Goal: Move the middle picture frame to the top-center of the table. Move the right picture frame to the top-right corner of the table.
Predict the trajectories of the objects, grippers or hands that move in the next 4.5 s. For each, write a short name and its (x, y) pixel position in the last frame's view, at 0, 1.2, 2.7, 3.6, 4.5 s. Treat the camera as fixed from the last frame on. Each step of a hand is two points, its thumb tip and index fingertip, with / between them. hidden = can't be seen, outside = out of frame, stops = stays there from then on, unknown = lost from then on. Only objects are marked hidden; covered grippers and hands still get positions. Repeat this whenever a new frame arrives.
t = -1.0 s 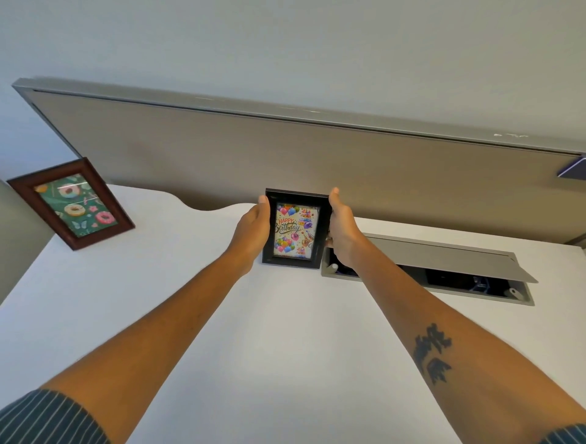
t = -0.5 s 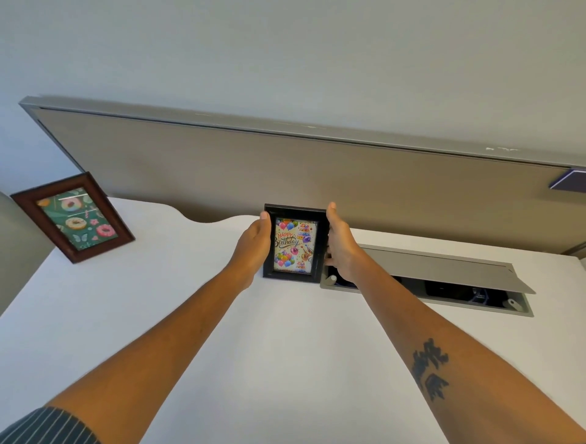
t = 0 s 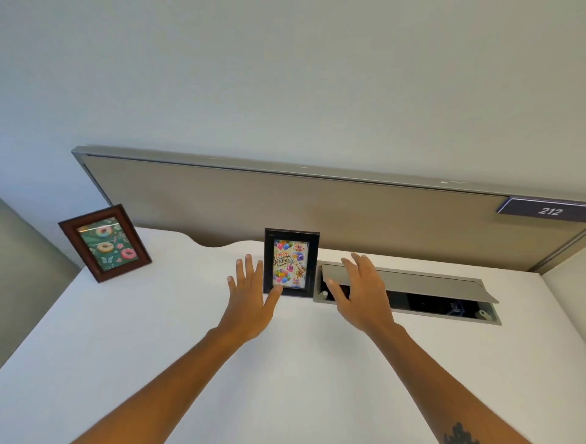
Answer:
black picture frame with flower print: hidden outside outside outside (574, 307)
left hand: (279, 282)/(259, 257) outside/(550, 425) outside outside (561, 266)/(541, 273)
right hand: (331, 277)/(343, 263) outside outside outside outside/(581, 286)

